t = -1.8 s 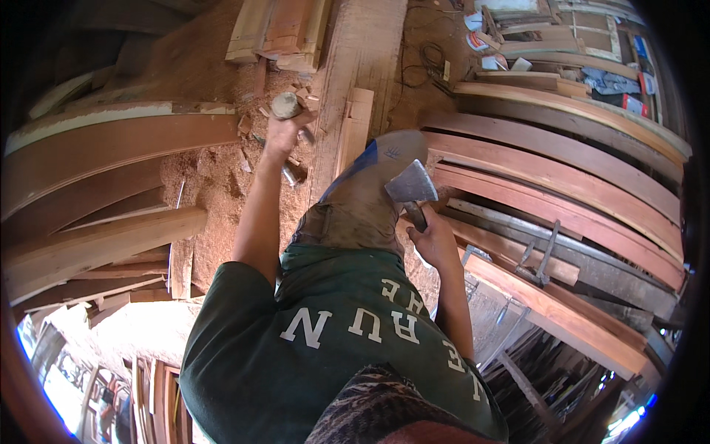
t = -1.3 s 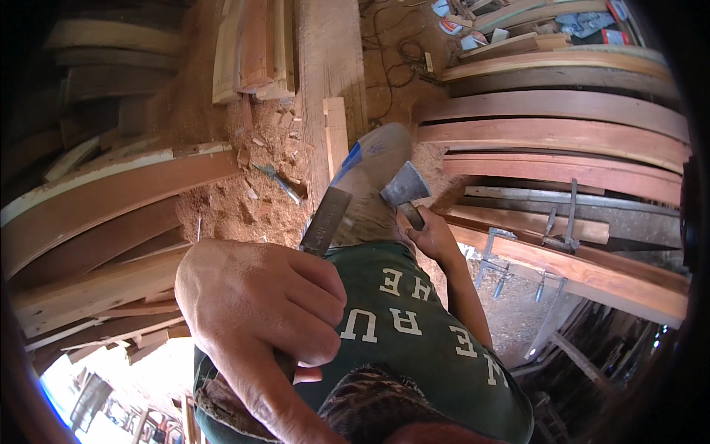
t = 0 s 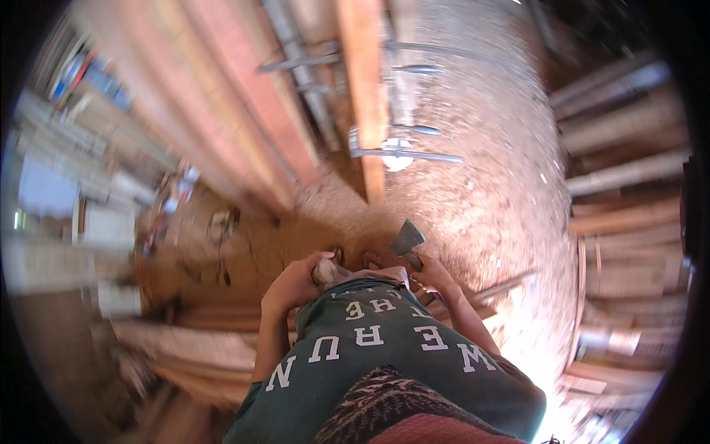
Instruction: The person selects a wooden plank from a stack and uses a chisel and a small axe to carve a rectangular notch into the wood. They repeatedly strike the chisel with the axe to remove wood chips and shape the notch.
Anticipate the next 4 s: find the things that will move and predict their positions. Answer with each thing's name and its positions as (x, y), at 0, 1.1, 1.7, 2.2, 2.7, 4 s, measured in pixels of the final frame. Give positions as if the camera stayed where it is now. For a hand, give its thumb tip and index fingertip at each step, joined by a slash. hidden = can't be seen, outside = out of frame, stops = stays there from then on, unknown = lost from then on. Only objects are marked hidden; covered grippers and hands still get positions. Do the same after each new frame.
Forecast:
wood-handled chisel: (327, 272) (381, 250) (361, 248) (339, 249) (360, 243) (514, 318)
small axe: (412, 250) (436, 343) (439, 345) (443, 343) (446, 344) (431, 342)
left hand: (329, 286)/(331, 257) (368, 258)/(390, 248) (349, 257)/(368, 248) (326, 260)/(341, 251) (348, 252)/(363, 245) (517, 329)/(519, 318)
right hand: (412, 274)/(414, 258) (424, 347)/(425, 353) (428, 355)/(428, 353) (431, 355)/(432, 350) (434, 356)/(433, 355) (421, 347)/(422, 348)

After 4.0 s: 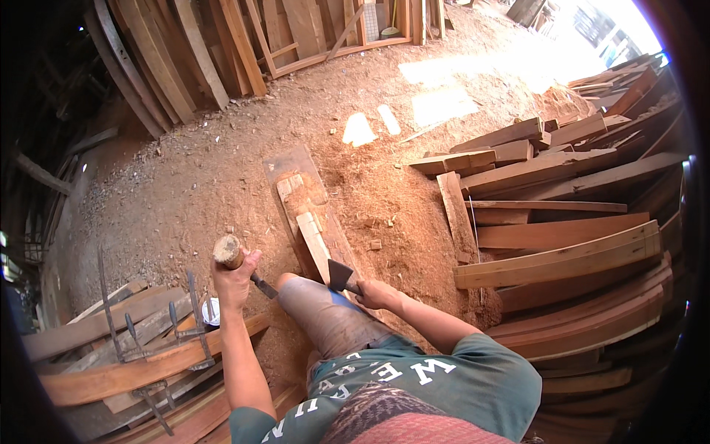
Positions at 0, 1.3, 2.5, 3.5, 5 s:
wood-handled chisel: (242, 266) (281, 202) (320, 196) stops
small axe: (351, 284) (360, 288) (387, 279) (430, 151) (407, 232)
left hand: (256, 252)/(245, 253) (299, 194)/(292, 193) (340, 209)/(326, 193) (335, 210)/(329, 196) (338, 202)/(324, 187)
right hand: (357, 296)/(361, 290) (363, 305)/(368, 297) (386, 294)/(394, 290) (398, 166)/(397, 152) (396, 244)/(402, 235)

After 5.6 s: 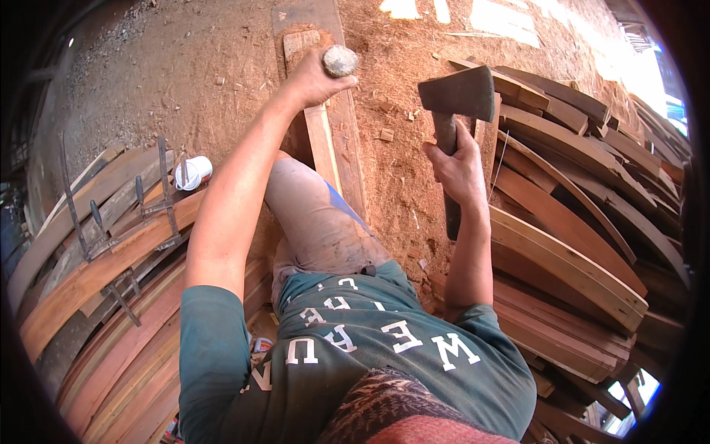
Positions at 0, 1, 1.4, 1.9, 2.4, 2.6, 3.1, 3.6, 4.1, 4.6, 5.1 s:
wood-handled chisel: (336, 65) (330, 78) (361, 117) (329, 69) (334, 72) (334, 74) (336, 85) (337, 100) (293, 17) (267, 206) (220, 291)
small axe: (448, 135) (360, 84) (437, 129) (436, 148) (471, 86) (380, 73) (391, 86) (371, 110) (435, 172) (323, 213) (268, 282)
left hand: (357, 82)/(342, 59) (354, 92)/(348, 74) (371, 124)/(367, 106) (354, 87)/(338, 68) (353, 88)/(340, 71) (350, 93)/(343, 76) (351, 104)/(346, 85) (355, 113)/(352, 94) (326, 16)/(314, 15) (301, 236)/(289, 205) (244, 294)/(237, 283)
right hand: (429, 145)/(439, 125) (375, 101)/(377, 90) (423, 139)/(429, 116) (420, 162)/(429, 146) (437, 100)/(449, 75) (388, 93)/(391, 84) (392, 101)/(397, 87) (381, 127)/(384, 115) (420, 186)/(427, 173) (335, 244)/(324, 220) (322, 185)/(342, 160)

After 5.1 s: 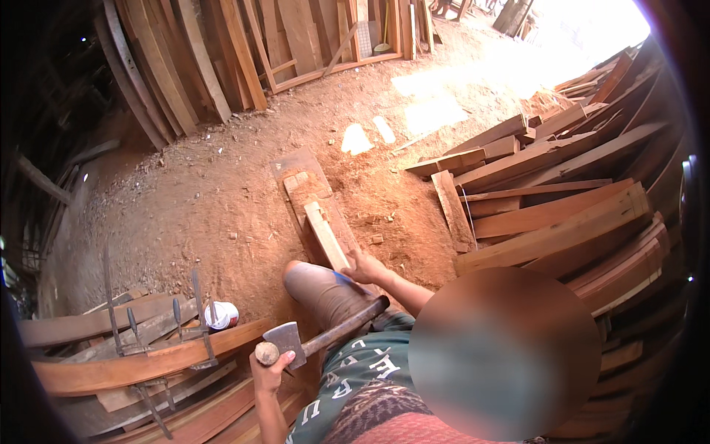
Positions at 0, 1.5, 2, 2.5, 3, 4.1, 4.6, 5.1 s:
wood-handled chisel: (268, 355) (251, 389) (253, 381) (258, 376) (256, 374) (269, 387) (272, 399) (239, 389)
small axe: (311, 342) (263, 386) (263, 376) (268, 373) (267, 371) (283, 381) (283, 385) (263, 364)
light notched wooden plank: (330, 242) (340, 262) (343, 292) (384, 286) (358, 277) (335, 261) stops
left hand: (291, 355)/(283, 348) (263, 388)/(254, 384) (264, 382)/(257, 378) (269, 377)/(262, 373) (269, 375)/(260, 371) (280, 385)/(272, 384) (280, 390)/(273, 392) (253, 378)/(244, 378)
right hand: (338, 273)/(347, 255) (349, 296)/(366, 269) (362, 323)/(372, 296) (387, 305)/(400, 281) (362, 319)/(370, 288) (364, 295)/(371, 284) (329, 247)/(346, 243) (356, 235)/(361, 228)

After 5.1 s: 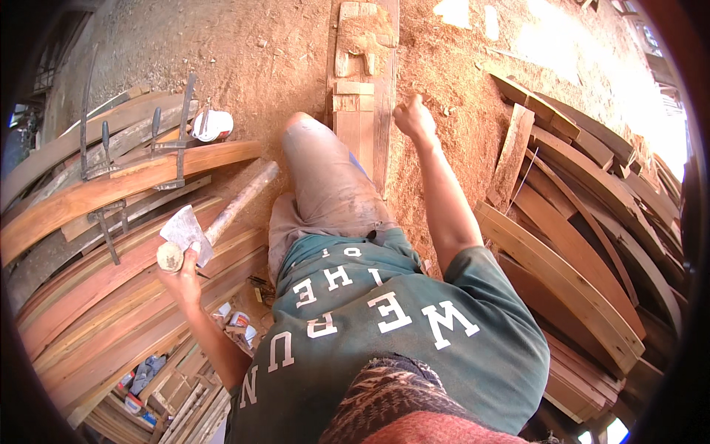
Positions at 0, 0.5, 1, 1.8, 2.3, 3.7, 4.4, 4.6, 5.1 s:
wood-handled chisel: (172, 259) (269, 184) (406, 133) (412, 107) (412, 104) (397, 110) (394, 112) (394, 107) (388, 112)
small axe: (209, 231) (310, 185) (476, 168) (497, 156) (486, 142) (453, 144) (452, 143) (481, 143) (452, 149)
left hand: (191, 248)/(182, 244) (295, 192)/(277, 164) (432, 147)/(430, 140) (442, 114)/(438, 112) (439, 109)/(437, 106) (420, 113)/(424, 110) (419, 115)/(421, 112) stops
right hand: (396, 109)/(407, 104) (315, 219)/(308, 194) (454, 159)/(458, 166) (482, 148)/(485, 150) (472, 137)/(479, 131) (448, 145)/(452, 138) (449, 138)/(457, 132) (459, 136)/(465, 128) (444, 147)/(451, 139)

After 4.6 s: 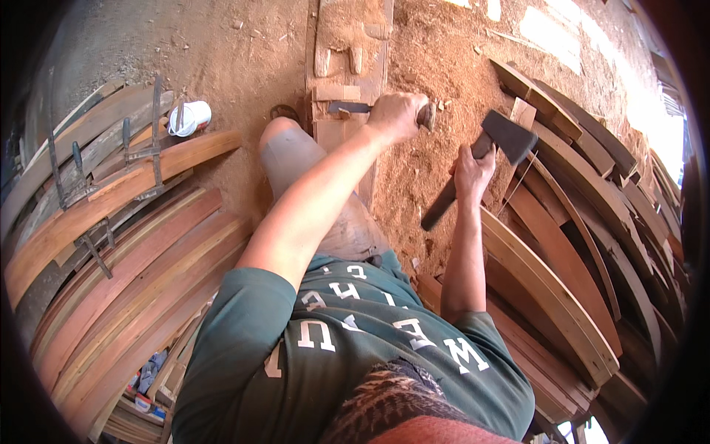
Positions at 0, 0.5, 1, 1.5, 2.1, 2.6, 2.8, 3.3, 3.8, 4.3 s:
wood-handled chisel: (385, 111) (378, 116) (371, 119) (411, 129) (400, 121) (391, 114) (368, 125) (364, 122) (367, 121) (304, 80)
small axe: (480, 159) (448, 159) (439, 159) (486, 175) (467, 160) (466, 154) (445, 155) (439, 160) (435, 166) (444, 185)
left hand: (410, 121)/(415, 117) (409, 123)/(412, 117) (399, 130)/(412, 123) (436, 144)/(445, 134) (433, 129)/(438, 122) (414, 125)/(421, 120) (398, 133)/(411, 124) (394, 131)/(402, 129) (396, 129)/(404, 126) (322, 66)/(314, 67)
right hand: (457, 149)/(464, 139) (439, 158)/(447, 147) (431, 165)/(439, 152) (472, 167)/(476, 169) (462, 156)/(466, 154) (446, 154)/(451, 150) (439, 158)/(443, 152) (430, 166)/(435, 155) (422, 166)/(427, 163) (428, 183)/(434, 184)

